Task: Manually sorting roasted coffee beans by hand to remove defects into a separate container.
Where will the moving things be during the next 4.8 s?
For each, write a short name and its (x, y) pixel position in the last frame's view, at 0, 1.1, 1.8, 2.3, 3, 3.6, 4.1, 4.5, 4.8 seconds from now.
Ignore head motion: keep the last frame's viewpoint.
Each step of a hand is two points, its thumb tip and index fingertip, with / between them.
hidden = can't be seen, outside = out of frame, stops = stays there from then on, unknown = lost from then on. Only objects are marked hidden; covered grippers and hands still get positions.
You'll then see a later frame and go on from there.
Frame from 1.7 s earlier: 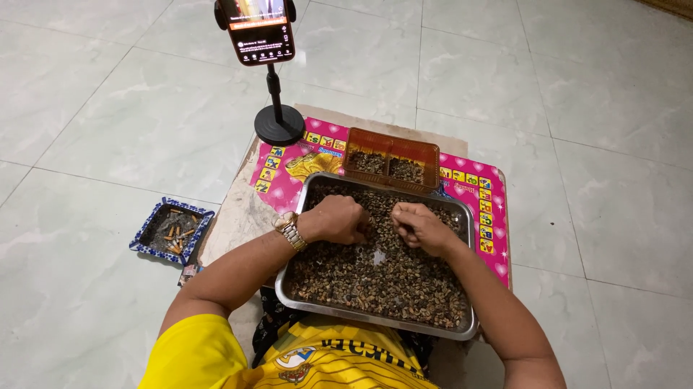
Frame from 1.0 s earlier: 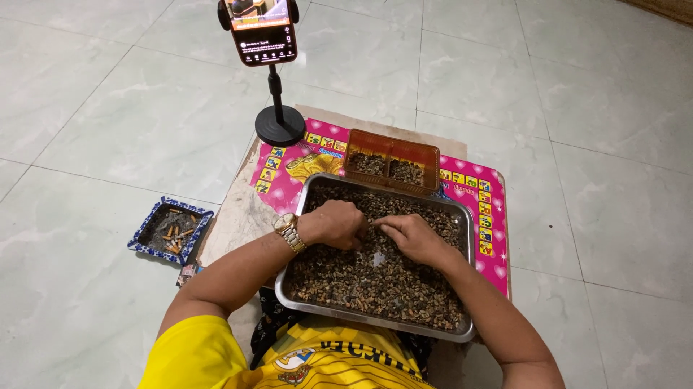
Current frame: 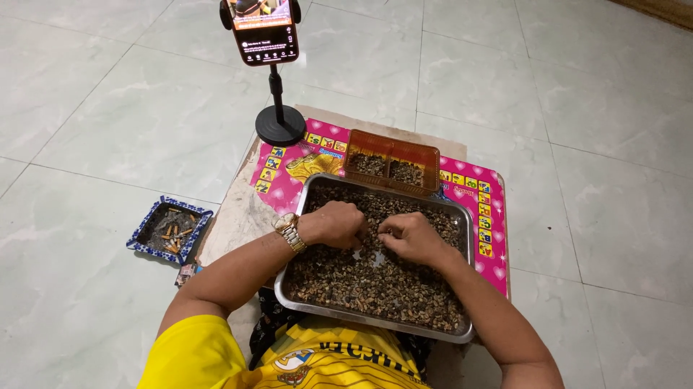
left hand: (362, 242)/(352, 243) (379, 234)/(364, 239) (397, 160)/(393, 155) (349, 269)/(357, 256) (370, 282)/(388, 259) (359, 244)/(351, 213) (363, 236)/(373, 226) (370, 227)/(370, 213) (364, 252)/(371, 231)
right hand: (381, 236)/(380, 235) (392, 215)/(404, 237) (404, 169)/(397, 165) (367, 336)/(363, 318) (396, 288)/(388, 279) (391, 266)/(401, 225) (385, 244)/(378, 224) (385, 229)/(387, 214) (378, 256)/(382, 232)

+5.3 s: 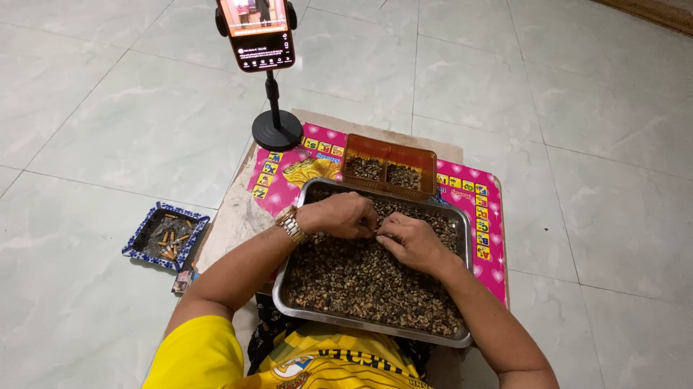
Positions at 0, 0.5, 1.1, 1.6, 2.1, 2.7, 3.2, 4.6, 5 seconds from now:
left hand: (371, 233)/(371, 231) (361, 220)/(362, 223) (364, 244)/(367, 239) (372, 226)/(366, 236) (361, 230)/(366, 232) (363, 245)/(366, 239) (369, 221)/(368, 230) (380, 223)/(360, 229) (365, 242)/(364, 238)
right hand: (381, 235)/(382, 237) (401, 225)/(394, 230) (384, 246)/(382, 242) (386, 245)/(386, 249) (402, 228)/(403, 235) (383, 251)/(386, 251) (388, 235)/(389, 242) (385, 251)/(388, 250) (386, 234)/(388, 240)

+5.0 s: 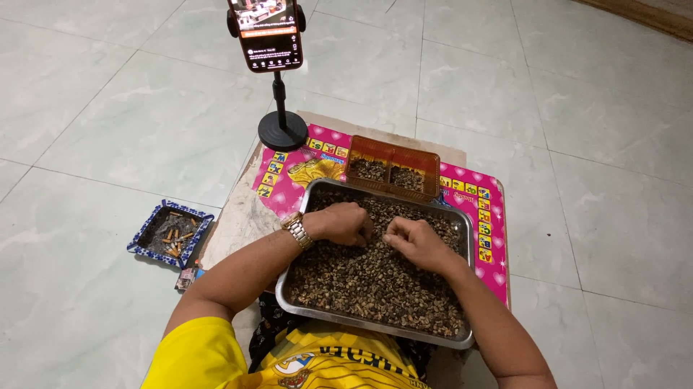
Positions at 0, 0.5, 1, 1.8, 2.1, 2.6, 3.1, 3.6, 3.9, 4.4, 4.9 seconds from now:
left hand: (367, 243)/(366, 239) (370, 254)/(370, 245) (374, 241)/(376, 238) (370, 244)/(370, 240) (371, 241)/(374, 240) (365, 256)/(367, 248) (379, 228)/(372, 236) (365, 254)/(368, 248) (366, 255)/(366, 252) (384, 224)/(361, 232) (377, 238)/(367, 243)
right hand: (388, 235)/(389, 242) (396, 234)/(392, 235) (382, 255)/(381, 253) (389, 258)/(384, 257) (387, 250)/(383, 248) (385, 253)/(387, 254) (389, 237)/(390, 246) (385, 259)/(379, 250) (384, 256)/(385, 254) (388, 244)/(387, 245) (392, 238)/(391, 239)

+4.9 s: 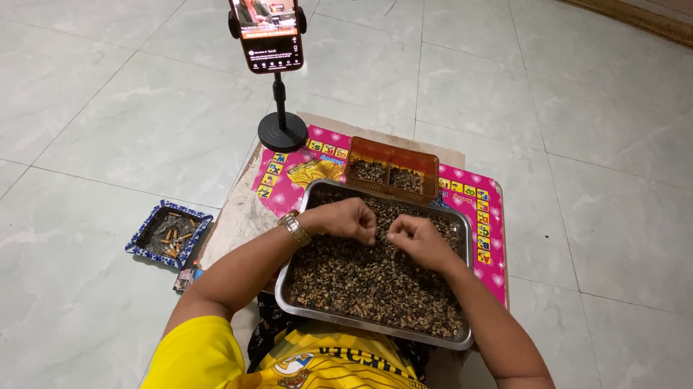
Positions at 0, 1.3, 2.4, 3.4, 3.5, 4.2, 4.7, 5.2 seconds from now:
left hand: (376, 237)/(367, 242) (371, 233)/(369, 237) (375, 230)/(363, 238) (373, 250)/(375, 247) (376, 248)/(379, 246) (373, 247)/(369, 247) (364, 253)/(364, 251) (367, 229)/(366, 231)
right hand: (391, 237)/(390, 238) (393, 236)/(397, 242) (387, 247)/(385, 248) (383, 253)/(382, 256) (385, 250)/(385, 254) (384, 246)/(382, 245) (382, 259)/(383, 261) (390, 240)/(388, 244)

